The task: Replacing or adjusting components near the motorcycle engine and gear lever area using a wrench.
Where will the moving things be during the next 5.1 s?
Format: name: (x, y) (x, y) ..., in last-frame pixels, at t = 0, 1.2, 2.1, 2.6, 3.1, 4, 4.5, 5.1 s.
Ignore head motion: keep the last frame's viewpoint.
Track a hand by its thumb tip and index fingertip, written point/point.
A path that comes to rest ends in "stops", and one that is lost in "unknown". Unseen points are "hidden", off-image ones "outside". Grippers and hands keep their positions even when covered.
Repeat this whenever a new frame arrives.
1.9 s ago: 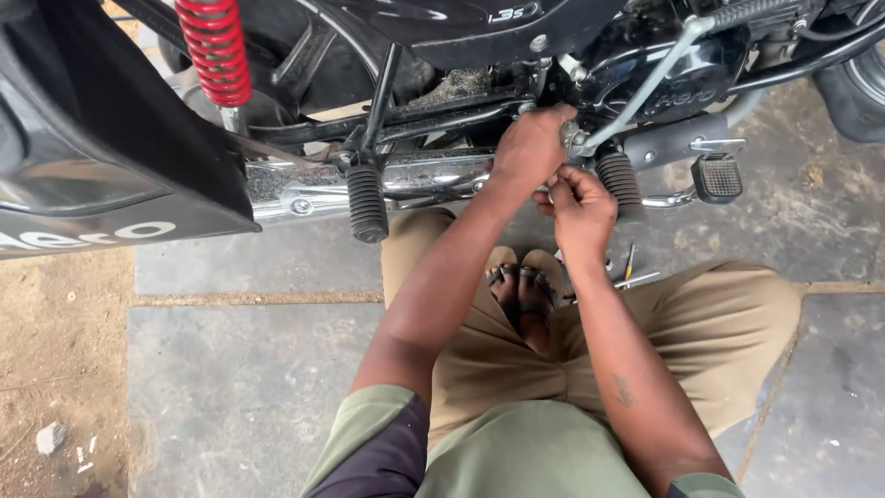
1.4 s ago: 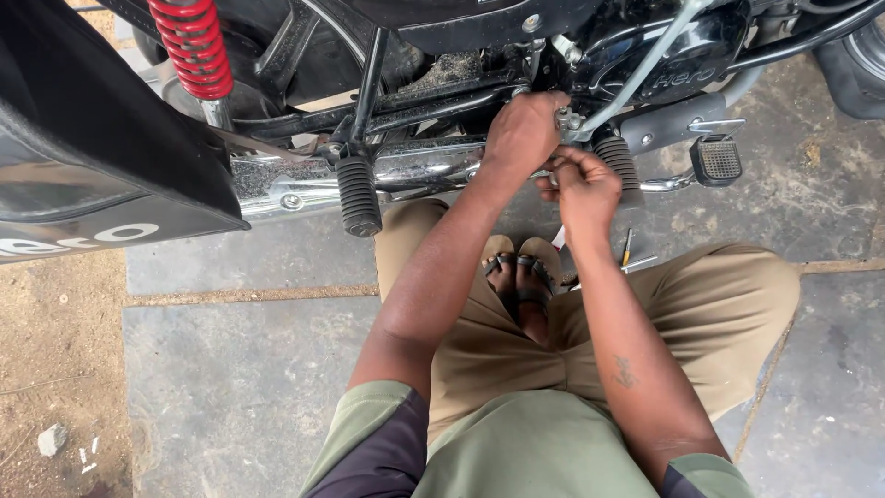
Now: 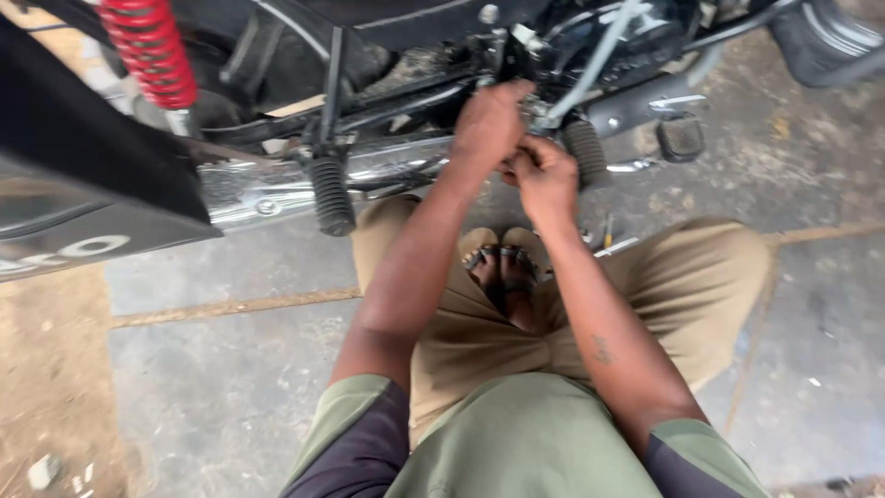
small silver open-end wrench: hidden (582, 88) (523, 146) (564, 111) stops
left hand: (512, 115)/(530, 83) (500, 121)/(522, 92) (500, 116)/(522, 90) (520, 105)/(510, 106) (522, 105)/(509, 103) (524, 101)/(512, 94) stops
right hand: (518, 152)/(510, 141) (619, 90)/(602, 88) (543, 140)/(533, 130) (594, 126)/(585, 118) (591, 125)/(582, 116) stops

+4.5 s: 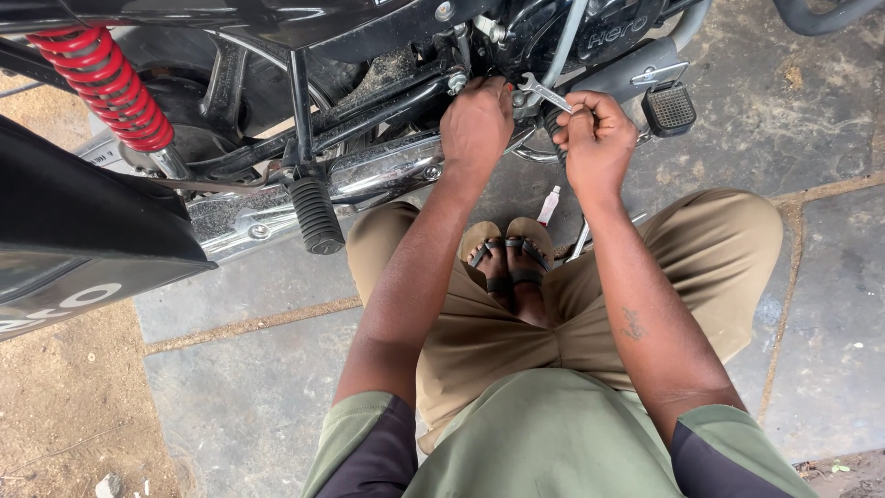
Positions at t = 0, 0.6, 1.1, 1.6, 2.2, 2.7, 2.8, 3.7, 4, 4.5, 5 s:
left hand: (508, 90)/(500, 89) (509, 93)/(500, 87) (511, 89)/(497, 87) (509, 84)/(493, 85) (511, 81)/(493, 83) (508, 86)/(501, 78) (507, 84)/(500, 88) (507, 87)/(499, 60) (508, 84)/(498, 72) stops

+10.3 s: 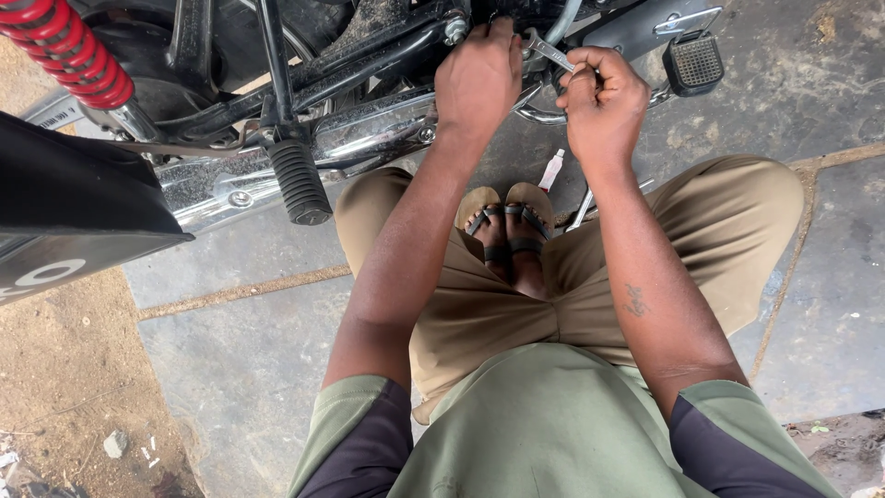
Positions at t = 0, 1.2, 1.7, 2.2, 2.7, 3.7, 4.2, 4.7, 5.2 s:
small silver open-end wrench: (556, 55) (554, 54) (554, 56) (556, 54) (556, 58) (555, 59) (554, 60) (543, 66) (535, 78)
left hand: (514, 41)/(504, 34) (514, 35)/(495, 31) (516, 44)/(506, 37) (515, 46)/(504, 30) (513, 40)/(499, 32) (514, 44)/(498, 25) (514, 45)/(501, 22) (504, 45)/(491, 46) (497, 65)/(482, 62)
right hand: (581, 67)/(569, 59) (583, 69)/(569, 60) (583, 70)/(569, 59) (584, 70)/(571, 59) (582, 72)/(570, 62) (583, 74)/(568, 65) (581, 74)/(566, 66) (566, 84)/(557, 70) (554, 94)/(547, 81)

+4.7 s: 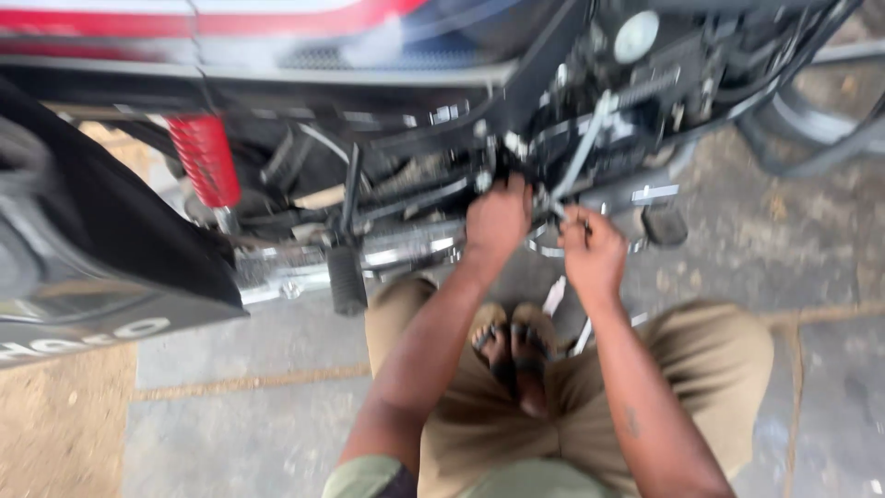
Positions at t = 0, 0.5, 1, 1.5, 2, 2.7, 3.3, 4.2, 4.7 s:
small silver open-end wrench: (557, 209) (551, 217) (550, 231) (553, 214) (551, 216) (553, 218) (552, 216) (563, 202) (568, 195)
left hand: (528, 189)/(517, 188) (521, 203)/(508, 199) (519, 213)/(508, 210) (518, 206)/(506, 199) (519, 206)/(510, 203) (521, 206)/(509, 202) (521, 204)/(510, 199) (534, 184)/(519, 183) (535, 180)/(519, 179)
right hand: (575, 224)/(568, 213) (565, 231)/(560, 219) (565, 242)/(559, 232) (570, 223)/(563, 213) (569, 229)/(561, 218) (570, 231)/(562, 220) (571, 230)/(563, 219) (582, 218)/(573, 206) (585, 208)/(577, 199)

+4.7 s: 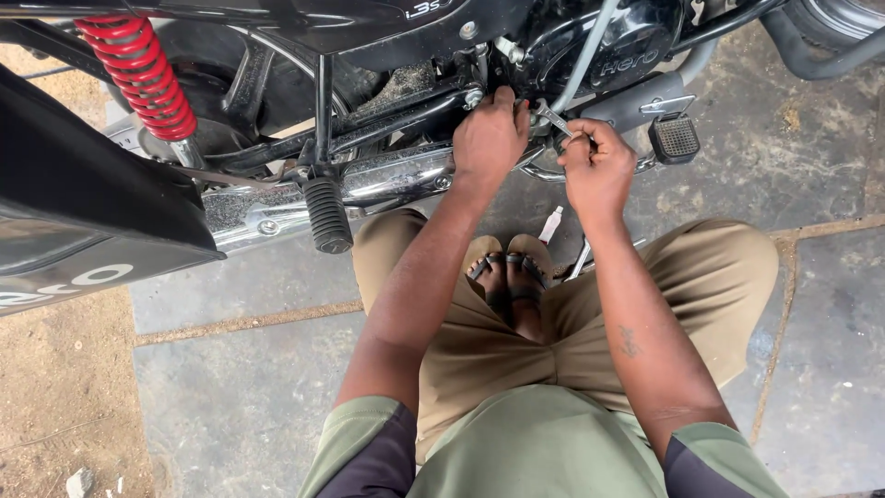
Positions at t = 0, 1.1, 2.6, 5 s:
small silver open-end wrench: (560, 123) (564, 120) (441, 85) hidden
silver kick-start lever: (599, 28) (599, 28) (559, 110) hidden
small metal bolt: hidden (512, 91) (481, 116) hidden
left hand: (524, 107)/(507, 107) (504, 92)/(512, 83) (462, 81)/(484, 109) unknown
right hand: (579, 137)/(570, 127) (583, 133)/(576, 126) (550, 142)/(548, 126) unknown

